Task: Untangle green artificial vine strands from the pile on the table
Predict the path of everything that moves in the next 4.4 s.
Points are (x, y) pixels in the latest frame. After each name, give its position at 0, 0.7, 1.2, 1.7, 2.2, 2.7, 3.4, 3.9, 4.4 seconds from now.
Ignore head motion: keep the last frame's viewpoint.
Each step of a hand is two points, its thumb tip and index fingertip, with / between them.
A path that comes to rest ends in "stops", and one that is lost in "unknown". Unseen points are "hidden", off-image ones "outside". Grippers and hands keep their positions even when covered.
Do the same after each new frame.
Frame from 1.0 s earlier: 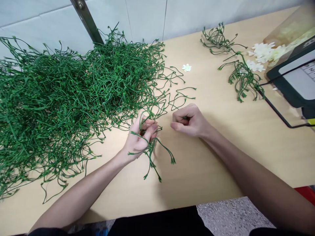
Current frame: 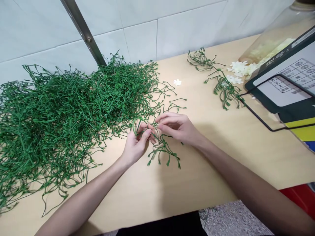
green plastic vine sprig: (159, 141) (152, 144) stops
left hand: (155, 129)/(153, 130) (160, 134)/(155, 132) (162, 138)/(157, 136) (157, 133)/(154, 137) (158, 131)/(153, 134) (159, 137)/(155, 140) (159, 134)/(151, 138) (157, 134)/(149, 139) (158, 132)/(148, 138)
right hand: (158, 128)/(158, 132) (161, 125)/(162, 128) (159, 133)/(156, 138) (163, 134)/(167, 139) (168, 118)/(166, 120) (157, 137)/(158, 137) (163, 133)/(167, 139) (161, 133)/(164, 137) (160, 132)/(162, 137)

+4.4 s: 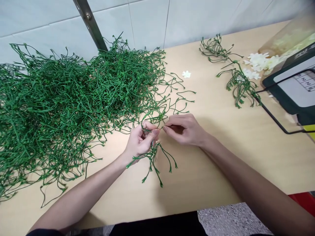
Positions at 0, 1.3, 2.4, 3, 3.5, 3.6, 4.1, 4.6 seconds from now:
green plastic vine sprig: (157, 143) (156, 143) (149, 145) (158, 142) (161, 138) (163, 146) (161, 151) (161, 151)
left hand: (164, 129)/(152, 134) (163, 129)/(153, 135) (158, 127)/(149, 134) (160, 124)/(153, 128) (162, 128)/(155, 123) (163, 131)/(156, 129) (156, 127)/(152, 117) (154, 135)/(164, 134)
right hand: (165, 128)/(167, 134) (163, 130)/(179, 120) (169, 118)/(190, 113) (167, 121)/(168, 119) (168, 117)/(168, 115) (169, 114)/(170, 110) (174, 115)/(172, 113) (171, 122)/(170, 127)

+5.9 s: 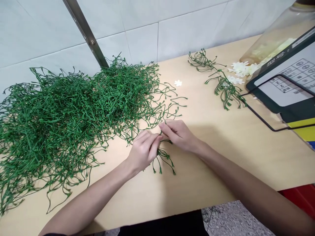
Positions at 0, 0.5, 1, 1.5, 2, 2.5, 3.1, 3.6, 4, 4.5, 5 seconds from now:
green plastic vine sprig: (160, 155) (160, 155) (160, 155) (160, 155) (160, 155) (160, 155) (161, 151) (155, 138) (163, 140) (157, 143) (159, 140)
left hand: (160, 137)/(162, 140) (157, 138)/(160, 145) (152, 130)/(144, 119) (149, 129)/(146, 120) (150, 136)/(145, 119) (143, 135)/(139, 129) (152, 148)/(151, 152) (128, 126)/(141, 127) (157, 135)/(154, 132) (152, 136)/(148, 138) (155, 134)/(152, 135)
right hand: (159, 124)/(173, 136) (162, 119)/(174, 130) (164, 117)/(178, 128) (175, 127)/(186, 133) unknown

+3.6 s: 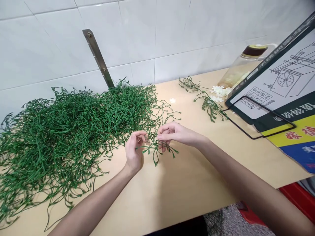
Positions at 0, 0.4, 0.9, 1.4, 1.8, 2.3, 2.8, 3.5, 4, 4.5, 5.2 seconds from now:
green plastic vine sprig: (157, 144) (164, 146) (160, 150) (161, 147) (160, 146) (159, 144) (161, 143) (161, 142) (161, 146) (160, 139) (160, 142)
left hand: (136, 134)/(145, 135) (159, 143)/(156, 141) (155, 143)/(151, 146) (157, 141)/(154, 143) (157, 140)/(154, 139) (160, 142)/(155, 137) (160, 140)/(158, 137) (157, 139)/(156, 140) (157, 140)/(154, 142) (158, 137)/(154, 139) (157, 143)/(157, 139)
right hand: (156, 139)/(160, 142) (161, 142)/(161, 144) (162, 119)/(158, 122) (164, 119)/(161, 131) (161, 144)/(162, 144) (160, 137)/(157, 138) (159, 141)/(158, 142) (160, 139)/(158, 143) (159, 138)/(156, 142) (159, 140)/(158, 143) (159, 142)/(159, 146)

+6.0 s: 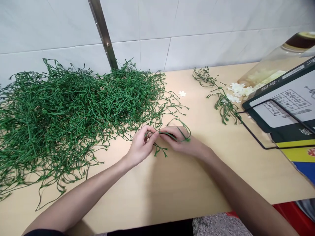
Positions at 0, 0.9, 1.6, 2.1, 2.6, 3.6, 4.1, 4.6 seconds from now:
green plastic vine sprig: (161, 136) (153, 137) (158, 134) (157, 137) (161, 138) (163, 137) (161, 137) (164, 140)
left hand: (159, 133)/(155, 136) (155, 132)/(149, 136) (158, 131)/(154, 132) (158, 131)/(153, 129) unknown
right hand: (162, 135)/(158, 135) (169, 130)/(176, 137) (165, 130)/(162, 129) (157, 138)/(159, 140) (161, 135)/(165, 137) (160, 140)/(164, 133) (162, 132)/(157, 133) (165, 144)/(162, 141)

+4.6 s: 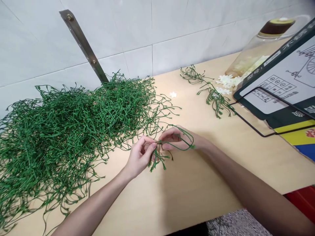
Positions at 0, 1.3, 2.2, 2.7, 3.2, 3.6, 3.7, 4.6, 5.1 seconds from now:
green plastic vine sprig: (160, 145) (158, 145) (161, 148) (154, 142) (155, 142) (159, 143) stops
left hand: (157, 143)/(154, 146) (156, 142)/(153, 144) (160, 146)/(156, 149) (155, 141)/(150, 143) (154, 140)/(150, 140) (157, 142)/(154, 141) stops
right hand: (161, 150)/(159, 146) (158, 142)/(162, 146) (165, 143)/(175, 144) (170, 129)/(174, 138) (161, 132)/(163, 135) (154, 148)/(158, 149) (155, 148)/(158, 148) (159, 149)/(157, 145) (159, 150)/(157, 147)

